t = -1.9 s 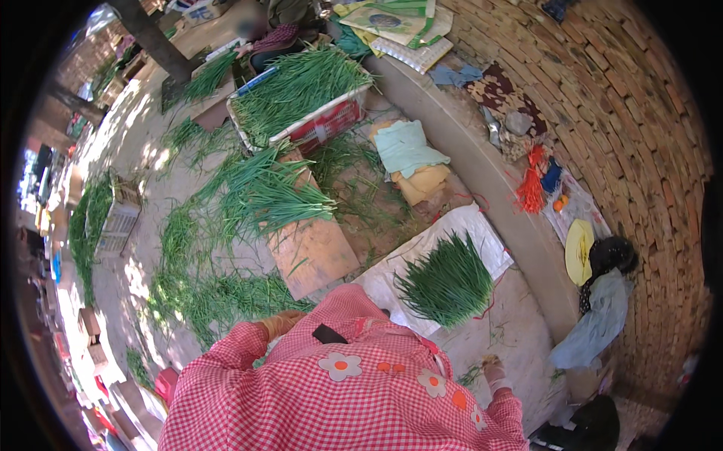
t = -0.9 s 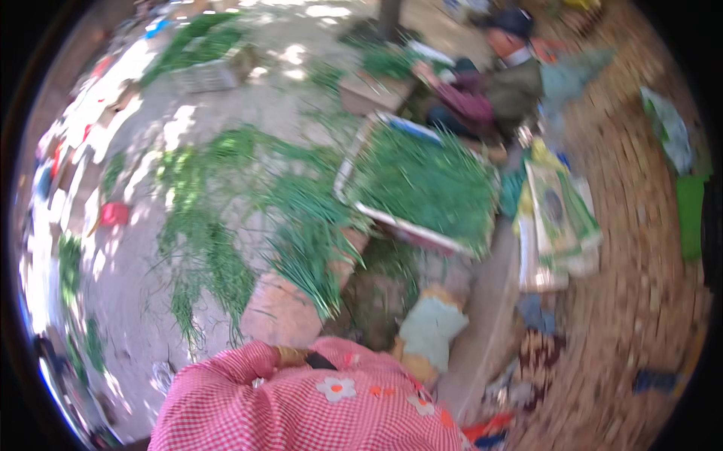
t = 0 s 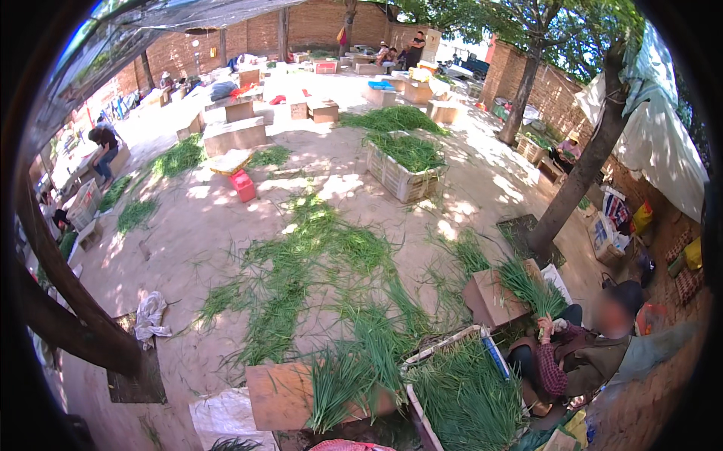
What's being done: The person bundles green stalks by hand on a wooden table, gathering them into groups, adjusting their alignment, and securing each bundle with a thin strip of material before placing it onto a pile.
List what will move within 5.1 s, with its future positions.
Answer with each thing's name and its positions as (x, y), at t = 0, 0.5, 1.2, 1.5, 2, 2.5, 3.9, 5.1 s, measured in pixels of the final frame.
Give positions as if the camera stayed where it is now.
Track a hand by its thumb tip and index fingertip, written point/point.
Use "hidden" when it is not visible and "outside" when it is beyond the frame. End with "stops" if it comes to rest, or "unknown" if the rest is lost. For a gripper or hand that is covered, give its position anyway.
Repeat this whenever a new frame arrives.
bunch of green stalks: (334, 388) (334, 388) (334, 388) (334, 388) (328, 390) (322, 401) (328, 405) (314, 407)
left hand: (311, 421)/(311, 417) outside outside (259, 423)/(258, 417) (319, 414)/(312, 407) (326, 431)/(330, 430) (333, 433)/(333, 426) (332, 433)/(333, 429)
right hand: (396, 397)/(394, 394) (342, 423)/(341, 421) outside (339, 440)/(338, 441) (331, 424)/(325, 430) (378, 415)/(372, 418) (335, 430)/(337, 431) (365, 435)/(372, 435)

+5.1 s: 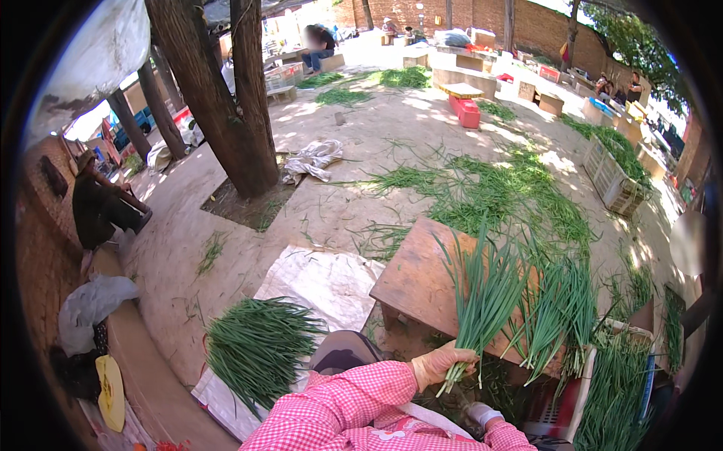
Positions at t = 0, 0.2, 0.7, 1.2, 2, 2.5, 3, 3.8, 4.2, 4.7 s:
bunch of green stalks: (483, 302) (480, 301) (487, 311) (471, 308) (468, 315) (468, 307) (471, 313) stops
right hand: (460, 408)/(465, 415) (481, 378)/(478, 386) (476, 374)/(477, 379) (525, 351)/(539, 357) (461, 374)/(469, 369) (500, 342)/(524, 320) (475, 362)/(486, 348) (491, 359)/(521, 343) (480, 356)/(474, 362) (474, 378)/(478, 383)

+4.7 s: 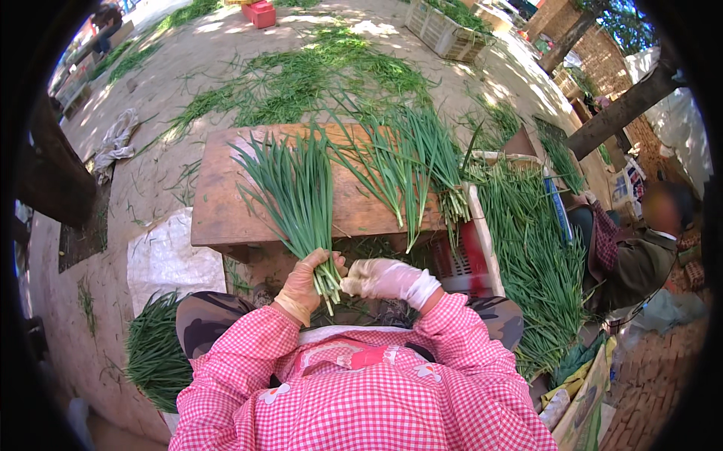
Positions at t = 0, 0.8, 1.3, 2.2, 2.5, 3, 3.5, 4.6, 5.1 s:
bunch of green stalks: (303, 205) (307, 212) (304, 205) (304, 209) (310, 210) (307, 213) (306, 205) (312, 206) (317, 207)
left hand: (323, 253)/(332, 249) (334, 254)/(341, 248) (330, 253)/(337, 249) (328, 256)/(336, 250) (329, 257)/(342, 250) (328, 258)/(342, 252) (327, 257)/(336, 244) (334, 263)/(342, 260) (335, 264)/(345, 254)
right hand: (347, 272)/(357, 274) (347, 279)/(355, 272) (346, 264)/(350, 261) (361, 257)/(359, 274) (337, 273)/(336, 286) (359, 271)/(354, 289) (408, 212)/(423, 219) (398, 195)/(414, 197) (345, 279)/(351, 277)

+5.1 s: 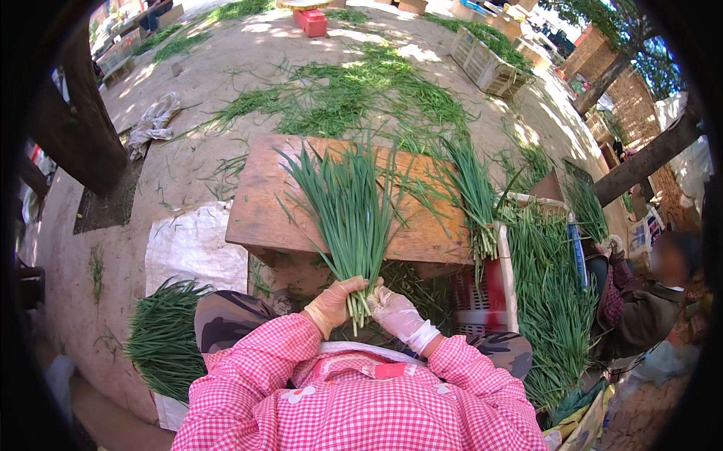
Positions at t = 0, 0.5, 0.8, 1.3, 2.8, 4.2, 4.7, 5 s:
bunch of green stalks: (354, 225) (374, 220) (391, 224) (389, 228) (348, 213) (378, 202) (326, 192) (334, 188)
left hand: (364, 283)/(374, 274) (373, 297)/(377, 279) (376, 306)/(383, 287) (373, 306)/(383, 287) (358, 279)/(363, 260) (364, 258)/(374, 246) (348, 242)/(356, 210) (354, 257)/(363, 224)
right hand: (370, 298)/(375, 297) (414, 210)/(411, 214) (452, 166)/(461, 155) (463, 177)/(456, 189) (497, 131)/(503, 137) (388, 252)/(363, 252) (353, 276)/(354, 263) (389, 213)/(387, 199)

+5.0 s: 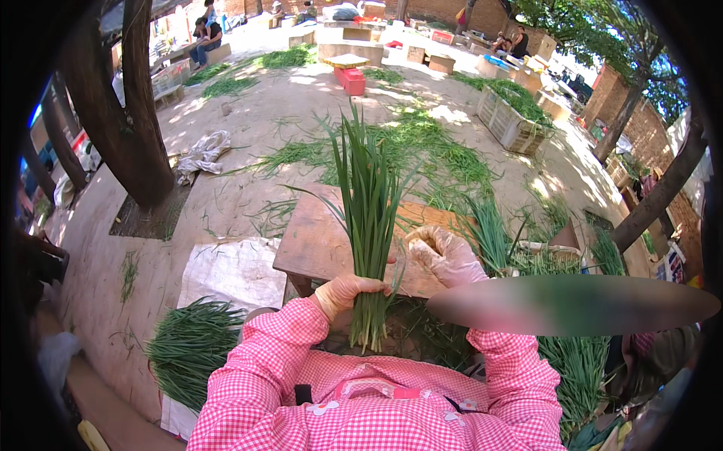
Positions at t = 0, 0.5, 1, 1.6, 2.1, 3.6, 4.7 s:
bunch of green stalks: (369, 231) (395, 239) (372, 237) (370, 242) (369, 245) (323, 253) (322, 240)
left hand: (382, 287)/(391, 263) (398, 306)/(407, 280) (385, 302)/(394, 277) (381, 311)/(391, 287) (380, 315)/(391, 290) (334, 255)/(338, 232) (352, 266)/(357, 247)
right hand: (412, 249)/(411, 239) (418, 203)/(425, 187) (479, 151)/(466, 153) (447, 146)/(440, 139) (399, 212)/(407, 194) (372, 331)/(367, 323) (356, 302)/(363, 269)

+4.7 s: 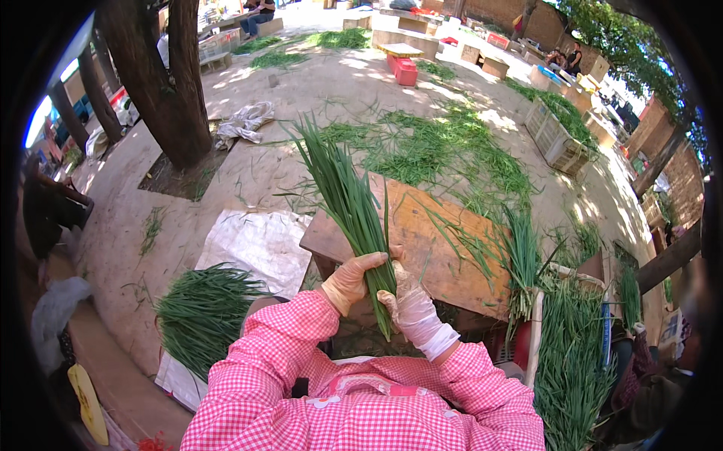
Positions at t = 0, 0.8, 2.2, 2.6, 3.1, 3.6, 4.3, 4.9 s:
bunch of green stalks: (359, 225) (386, 224) (408, 184) (368, 193) (345, 234) (338, 234) (330, 234) (341, 236)
left hand: (385, 257)/(394, 238) (389, 302)/(408, 280) (403, 240)/(406, 220) (398, 221)/(400, 196) (340, 209)/(342, 201) (328, 212)/(335, 210) (317, 212)/(326, 210) (331, 212)/(334, 206)
right hand: (382, 295)/(396, 262) (443, 181)/(438, 157) (393, 223)/(405, 210) (384, 231)/(388, 197) (425, 295)/(424, 297) (403, 283)/(407, 272) (435, 287)/(441, 284) (409, 291)/(408, 295)

